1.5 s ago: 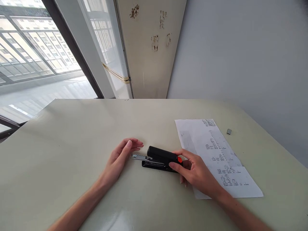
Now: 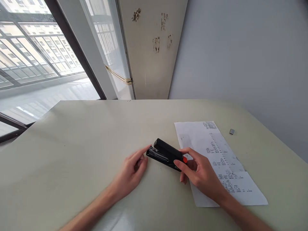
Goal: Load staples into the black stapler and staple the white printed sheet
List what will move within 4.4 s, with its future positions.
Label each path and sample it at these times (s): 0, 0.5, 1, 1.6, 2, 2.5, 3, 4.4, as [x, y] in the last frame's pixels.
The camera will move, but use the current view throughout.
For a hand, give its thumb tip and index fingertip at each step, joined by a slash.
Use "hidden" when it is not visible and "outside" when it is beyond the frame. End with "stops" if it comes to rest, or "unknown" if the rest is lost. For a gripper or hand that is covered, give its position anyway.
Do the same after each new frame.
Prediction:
black stapler: [167, 155] [164, 158] [156, 152] [128, 117] stops
white printed sheet: [215, 160] [215, 160] [215, 160] [215, 160] [215, 160] [215, 160] [215, 160] [193, 160]
small strip of staples: hidden hidden hidden hidden hidden [171, 159] [210, 128] [238, 134]
left hand: [147, 158]/[152, 146] [152, 164]/[150, 151] [147, 157]/[143, 151] [123, 124]/[119, 123] [122, 129]/[123, 130] [169, 142]/[182, 146] [180, 156]/[183, 155] [148, 150]/[152, 147]
right hand: [172, 163]/[176, 160] [172, 165]/[173, 162] [173, 161]/[170, 150] [177, 160]/[172, 154] [178, 163]/[172, 159] [175, 165]/[171, 150] [209, 132]/[210, 126] [212, 140]/[207, 138]

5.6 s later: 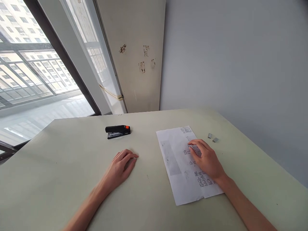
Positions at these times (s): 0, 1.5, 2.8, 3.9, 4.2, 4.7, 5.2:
white printed sheet: [186, 163] [186, 165] [185, 168] [122, 176] [117, 175] stops
small strip of staples: [210, 136] [210, 136] [189, 137] [124, 150] stops
left hand: [135, 160]/[139, 159] [133, 161]/[137, 159] [134, 161]/[137, 159] [115, 157]/[116, 146] [104, 148]/[102, 142] stops
right hand: [191, 148]/[188, 145] [192, 144]/[196, 137] [190, 146]/[190, 137] [181, 150]/[179, 151] [181, 150]/[179, 153] stops

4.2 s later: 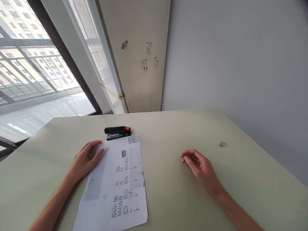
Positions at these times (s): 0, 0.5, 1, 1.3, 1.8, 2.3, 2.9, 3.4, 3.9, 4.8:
black stapler: [118, 132] [118, 132] [118, 132] [118, 132] [118, 132] [118, 132] [118, 132] [119, 132] [141, 137] [174, 161]
right hand: [185, 156]/[183, 158] [184, 157]/[183, 159] [183, 157]/[182, 160] [184, 157]/[182, 160] [183, 157]/[182, 160] [183, 157]/[182, 160] [183, 158]/[181, 161] [184, 158]/[181, 160] [184, 157]/[182, 159] [190, 152]/[182, 154]

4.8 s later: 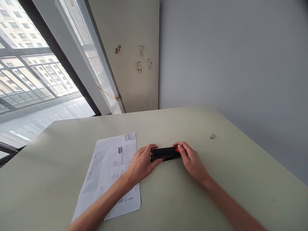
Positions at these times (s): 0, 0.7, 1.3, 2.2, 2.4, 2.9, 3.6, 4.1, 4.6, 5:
small strip of staples: [120, 150] [120, 150] [120, 150] [120, 150] [120, 150] [128, 150] [140, 151] [144, 154] stops
left hand: [163, 158]/[158, 151] [152, 159]/[153, 154] [153, 160]/[152, 156] [126, 144]/[122, 145] [125, 147]/[116, 151] [127, 145]/[126, 148] [138, 151]/[143, 149] [142, 154]/[147, 153] stops
right hand: [179, 145]/[173, 147] [177, 145]/[171, 146] [169, 155]/[168, 149] [172, 153]/[173, 149] [171, 153]/[173, 150] [171, 153]/[173, 150] [171, 154]/[173, 151] [170, 157]/[170, 153] stops

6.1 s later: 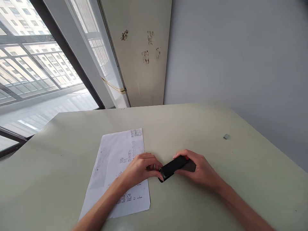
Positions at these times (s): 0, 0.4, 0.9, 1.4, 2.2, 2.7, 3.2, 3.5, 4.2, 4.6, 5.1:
black stapler: [176, 167] [175, 167] [174, 162] [174, 162] [175, 162] [175, 162] [179, 157] [180, 155] [180, 156] [181, 154] [175, 155]
white printed sheet: [119, 172] [119, 172] [119, 172] [126, 181] [124, 193] [124, 192] [134, 193] [137, 192] [144, 193] [153, 196] [152, 197]
left hand: [167, 178]/[162, 172] [167, 176]/[163, 172] [139, 143]/[137, 139] [125, 140]/[120, 142] [131, 146]/[128, 149] [130, 147]/[126, 150] [136, 149]/[130, 153] [136, 149]/[131, 153] [138, 150]/[132, 156] [146, 153]/[144, 156] [150, 154]/[149, 156]
right hand: [176, 170]/[175, 161] [175, 170]/[174, 160] [176, 164]/[178, 158] [176, 164]/[177, 158] [177, 164]/[178, 158] [176, 164]/[177, 158] [177, 160]/[180, 155] [179, 159]/[183, 153] [178, 159]/[182, 153] [179, 158]/[182, 152] [170, 139]/[169, 140]

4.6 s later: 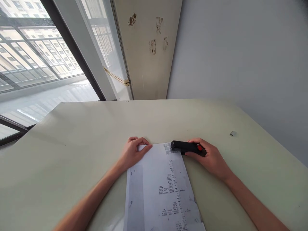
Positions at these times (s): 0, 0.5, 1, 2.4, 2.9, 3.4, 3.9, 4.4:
black stapler: [187, 148] [182, 148] [176, 147] [172, 149] stops
left hand: [152, 145]/[149, 148] [156, 146]/[155, 149] [158, 146]/[156, 149] [154, 146]/[153, 149] stops
right hand: [186, 151]/[188, 146] [179, 132]/[175, 133] [168, 130]/[166, 131] [165, 132]/[162, 133] [164, 133]/[162, 134] stops

